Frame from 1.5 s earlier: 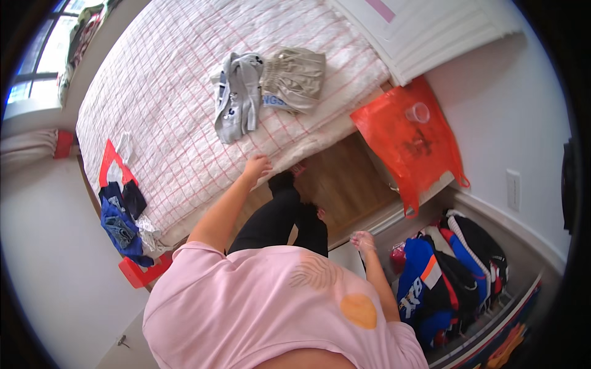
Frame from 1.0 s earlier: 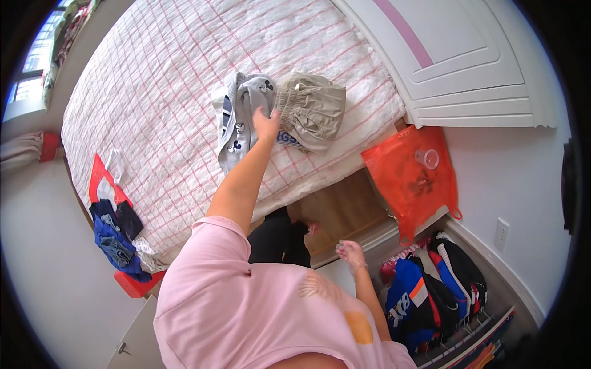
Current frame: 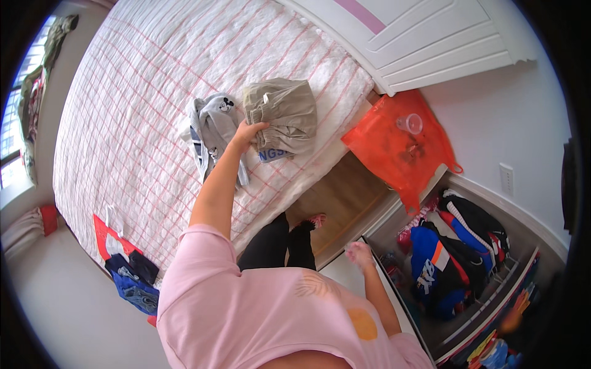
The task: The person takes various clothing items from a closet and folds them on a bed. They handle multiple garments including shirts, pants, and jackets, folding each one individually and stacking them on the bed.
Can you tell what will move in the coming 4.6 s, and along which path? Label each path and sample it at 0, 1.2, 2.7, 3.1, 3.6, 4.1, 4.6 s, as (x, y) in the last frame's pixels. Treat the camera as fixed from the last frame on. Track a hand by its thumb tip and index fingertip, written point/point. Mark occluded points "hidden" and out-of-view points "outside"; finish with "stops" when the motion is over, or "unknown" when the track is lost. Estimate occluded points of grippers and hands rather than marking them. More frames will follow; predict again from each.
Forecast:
folded khaki pants bundle: (282, 117) (378, 240) hidden hidden hidden hidden hidden
left hand: (268, 124)/(266, 118) (342, 231)/(353, 208) (390, 223)/(392, 212) (429, 238)/(428, 235) (443, 248)/(439, 248) (485, 323)/(481, 325) (506, 350)/(503, 354)
right hand: (351, 243)/(349, 244) (373, 224)/(366, 220) (431, 307)/(430, 305) (496, 365)/(496, 368) outside outside unknown

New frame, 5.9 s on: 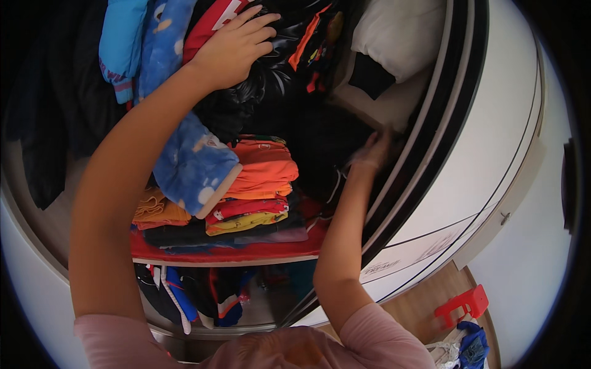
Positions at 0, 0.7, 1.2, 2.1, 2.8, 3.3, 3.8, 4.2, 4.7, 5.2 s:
blue patterned fleece robe: (171, 65) (171, 65) (171, 65) (171, 65) (208, 5) outside (179, 18) (177, 32) (173, 54) (262, 10)
light blue Super Wings jacket: (122, 42) (122, 42) (122, 42) (122, 42) (122, 42) (122, 42) (122, 42) (122, 42) (131, 22) (132, 26)
red jacket with white letters: (211, 26) (219, 27) (217, 40) outside outside (334, 15) (357, 16) stops
shiny black puffer jacket: (272, 69) (263, 83) (268, 90) outside stops
black checkered jacket: (310, 57) (310, 57) (310, 57) (310, 57) outside (248, 21) outside (306, 32) outside outside
left hand: (253, 50)/(263, 48) (272, 36)/(279, 24) (285, 44)/(287, 28) (260, 39)/(282, 28) (261, 82)/(272, 47) (199, 66)/(217, 37) (196, 90)/(196, 68) (156, 98)/(161, 77) (148, 90)/(154, 73) (116, 96)/(121, 80)
right hand: (388, 122)/(387, 126) (305, 127)/(305, 116) (365, 144)/(367, 135) (302, 32)/(297, 20) (273, 36)/(281, 29) (335, 82)/(336, 54) (219, 44)/(219, 42) (322, 62)/(318, 53) (192, 25)/(179, 21) (278, 60)/(273, 49)

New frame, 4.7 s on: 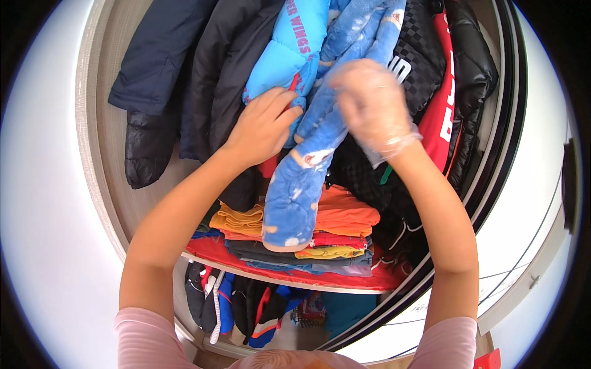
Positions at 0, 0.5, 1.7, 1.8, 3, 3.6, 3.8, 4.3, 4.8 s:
blue patterned fleece robe: (328, 106) (373, 77) outside stops
light blue Super Wings jacket: (288, 60) (277, 61) (337, 31) (344, 29) (381, 54) stops
charcoal padded jacket: (226, 74) (204, 78) (221, 50) (225, 48) (309, 87) (306, 96) (300, 77) (314, 68) (322, 69)
navy jacket: (159, 55) (159, 55) (159, 55) (159, 55) (184, 82) (186, 83) (185, 69) (187, 54) (185, 56)
left hand: (282, 122)/(293, 111) (241, 114)/(252, 102) (219, 130)/(220, 121) (214, 122)/(214, 112) (186, 122)/(187, 98) stops
right hand: (347, 88)/(337, 81) (378, 122)/(373, 110) (306, 83)/(304, 80) (317, 81)/(314, 79) (360, 93)/(352, 90) (349, 99)/(330, 90) (342, 120)/(318, 98) (361, 90)/(364, 86) (376, 79)/(371, 72)

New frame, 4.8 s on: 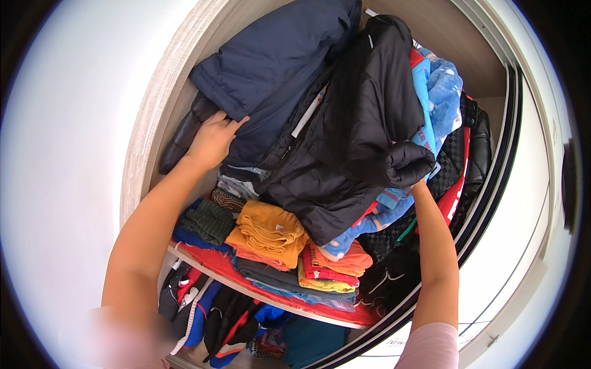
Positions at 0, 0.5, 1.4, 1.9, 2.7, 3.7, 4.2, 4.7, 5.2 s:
charcoal padded jacket: (360, 134) (345, 143) (387, 120) (387, 120) (367, 146) (352, 160) (368, 154) (382, 157) (360, 128)
navy jacket: (272, 78) (269, 97) (316, 110) (324, 108) (286, 135) stops
black quilted down coat: (185, 134) (185, 134) (185, 134) (256, 101) (214, 144) stops
left hand: (233, 134)/(249, 115) (239, 138)/(243, 114) (284, 173)/(291, 165) (229, 153)/(217, 131) (286, 165)/(306, 140) (292, 192)/(290, 183) (373, 233)/(382, 203) (290, 171)/(298, 156) (266, 152)/(266, 139)
right hand: (396, 155)/(394, 148) (361, 161)/(359, 144) (355, 150)/(361, 137) (336, 150)/(339, 141) (370, 175)/(364, 174) (371, 174)/(370, 175) (379, 164)/(372, 157) (394, 168)/(386, 159) (327, 166)/(339, 140)

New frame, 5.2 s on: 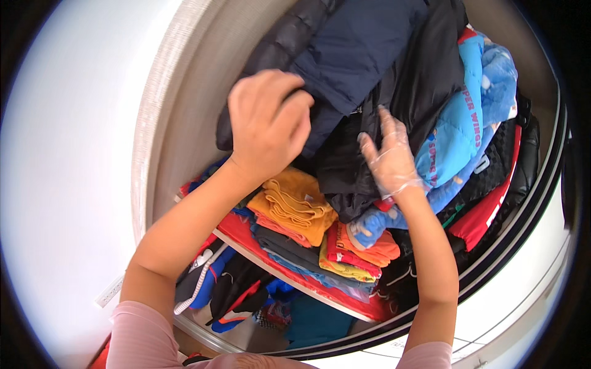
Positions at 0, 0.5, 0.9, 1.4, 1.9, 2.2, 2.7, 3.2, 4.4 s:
charcoal padded jacket: (411, 101) (460, 27) (460, 27) (460, 27) (460, 27) (460, 27) (413, 91) (373, 140) (364, 128)
navy jacket: (356, 60) (356, 60) (444, 63) (439, 68) (439, 68) (439, 68) (439, 68) hidden (278, 83)
black quilted down coat: (277, 51) (337, 51) (356, 59) (355, 76) (354, 86) (348, 101) (340, 149) (289, 116) (237, 102)
brown knit garment: (269, 41) (269, 41) (269, 41) (269, 41) (300, 28) (287, 45) hidden hidden hidden
left hand: (301, 108)/(303, 93) (383, 161)/(389, 149) (322, 113)/(306, 76) (336, 134)/(349, 116) (249, 83)/(251, 60) (249, 84)/(251, 63) (303, 112)/(307, 86) (274, 121)/(284, 105) (292, 124)/(298, 114)
right hand: (370, 137)/(386, 110) (344, 89)/(327, 66) (395, 106)/(391, 100) (392, 103)/(375, 88) (391, 103)/(382, 93) (391, 101)/(380, 91) (357, 86)/(345, 78) (378, 161)/(370, 150) (309, 151)/(298, 136)

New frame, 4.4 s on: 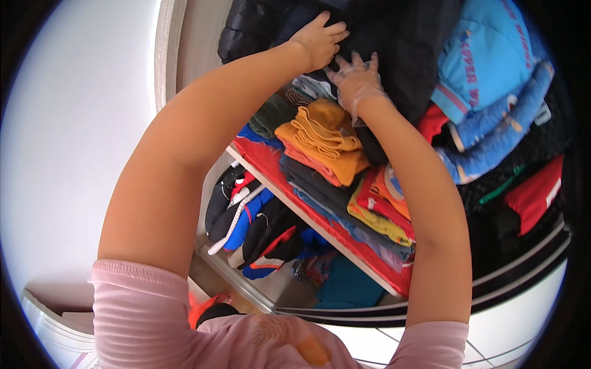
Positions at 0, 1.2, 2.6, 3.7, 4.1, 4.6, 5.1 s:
charcoal padded jacket: (406, 60) (456, 66) (398, 78) (398, 78) hidden hidden hidden
navy jacket: (309, 18) (350, 27) (311, 42) hidden hidden hidden hidden
stack of folded colorful shirts and jeans: (386, 210) (386, 210) (386, 210) (386, 210) (386, 210) (395, 212) (404, 196)
left hand: (325, 54)/(332, 45) (326, 51)/(340, 46) (243, 119)/(260, 110) (270, 127)/(281, 119) (339, 214)/(356, 211) (383, 228)/(404, 224) (388, 214)/(414, 199)
right hand: (348, 84)/(335, 69) (413, 76)/(409, 64) (312, 140)/(319, 106) (386, 136)/(376, 130) (399, 268)/(397, 262) (401, 258)/(403, 253) (420, 241)/(406, 236)

